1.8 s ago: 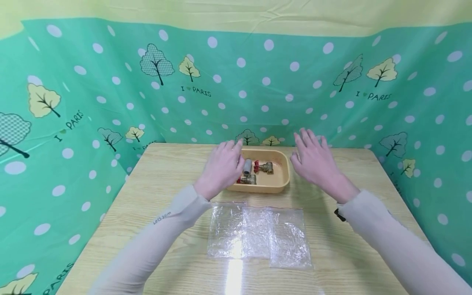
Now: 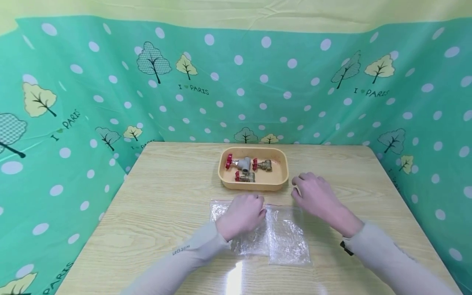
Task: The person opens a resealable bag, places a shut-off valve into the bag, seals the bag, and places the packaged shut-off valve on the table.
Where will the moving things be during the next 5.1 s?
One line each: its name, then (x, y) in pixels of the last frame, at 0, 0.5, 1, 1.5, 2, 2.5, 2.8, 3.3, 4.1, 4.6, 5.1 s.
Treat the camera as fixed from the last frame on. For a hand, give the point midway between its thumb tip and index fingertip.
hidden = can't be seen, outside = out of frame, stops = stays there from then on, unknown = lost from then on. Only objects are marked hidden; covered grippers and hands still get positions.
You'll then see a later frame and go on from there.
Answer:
clear resealable plastic bag: (288, 236) (288, 236) (288, 236) (287, 236) (287, 236) (288, 237) (286, 236) (286, 234) (287, 231) (290, 220) (289, 216)
left hand: (260, 212) (263, 221) (266, 226) (266, 229) (265, 231) (264, 232) (266, 234) (267, 238) (268, 235) (264, 230) (264, 219)
right hand: (294, 187) (289, 202) (288, 209) (287, 212) (286, 212) (287, 212) (290, 212) (293, 213) (295, 206) (300, 199) (300, 197)

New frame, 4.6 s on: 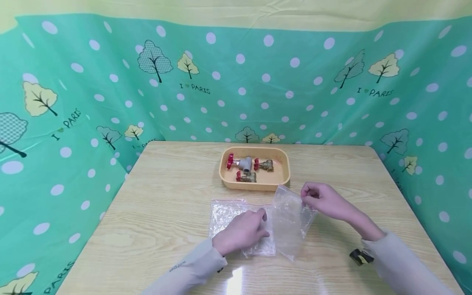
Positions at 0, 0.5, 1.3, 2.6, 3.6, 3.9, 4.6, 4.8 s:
clear resealable plastic bag: (291, 221) (291, 218) (282, 207) (271, 205) (269, 203) (269, 203) (269, 204) (267, 207)
left hand: (265, 231) (265, 220) (280, 203) (275, 199) (274, 197) (276, 197) (273, 206) (271, 211)
right hand: (301, 200) (302, 198) (286, 199) (275, 199) (284, 198) (273, 198) stops

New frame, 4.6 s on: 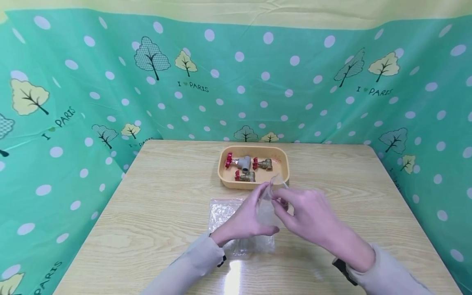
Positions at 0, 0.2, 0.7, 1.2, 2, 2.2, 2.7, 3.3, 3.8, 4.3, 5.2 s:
left hand: (273, 207) (271, 212) (264, 205) (269, 197) (271, 201) stops
right hand: (271, 203) (273, 201) (268, 201) (264, 214) (261, 201) (273, 179) (281, 149) (271, 156) (268, 162) (269, 166) (265, 171)

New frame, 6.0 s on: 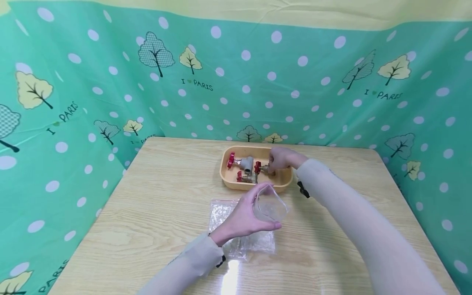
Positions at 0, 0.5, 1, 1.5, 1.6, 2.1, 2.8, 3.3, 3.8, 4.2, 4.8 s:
brass shut-off valve with red handwheel: (265, 169) (266, 167) (268, 163) (271, 163) (271, 163) (272, 161) (276, 160) (281, 157) (282, 161) (283, 168) (280, 187)
left hand: (276, 206) (276, 204) (279, 200) (279, 200) (279, 200) (278, 200) (278, 201) (277, 199) (277, 199) (278, 198) (280, 195)
right hand: (269, 171) (265, 164) (269, 163) (271, 162) (271, 161) (274, 159) (277, 158) (281, 154) (283, 157) (284, 165) (279, 180)

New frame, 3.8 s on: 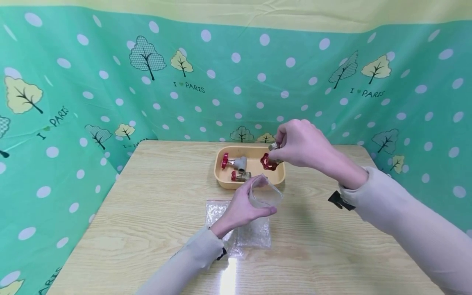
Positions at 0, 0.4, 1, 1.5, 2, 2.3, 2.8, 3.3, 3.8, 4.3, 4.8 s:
brass shut-off valve with red handwheel: (272, 156) (272, 162) (270, 180) (267, 187) (266, 190) (264, 191) (264, 194) (263, 196) stops
right hand: (273, 154) (275, 162) (270, 176) (270, 183) (268, 186) (268, 188) (267, 191) (267, 194) stops

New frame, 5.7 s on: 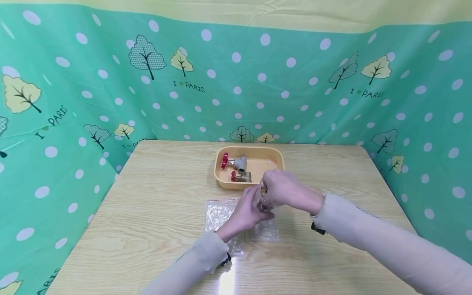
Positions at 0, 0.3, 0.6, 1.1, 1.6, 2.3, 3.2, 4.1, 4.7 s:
left hand: (268, 202) (269, 201) (270, 201) (271, 200) (268, 205) (264, 205) (256, 187) (250, 193) (249, 192)
right hand: (269, 199) (268, 199) (267, 198) (265, 203) (264, 206) (264, 197) (277, 211) (289, 201) (288, 198)

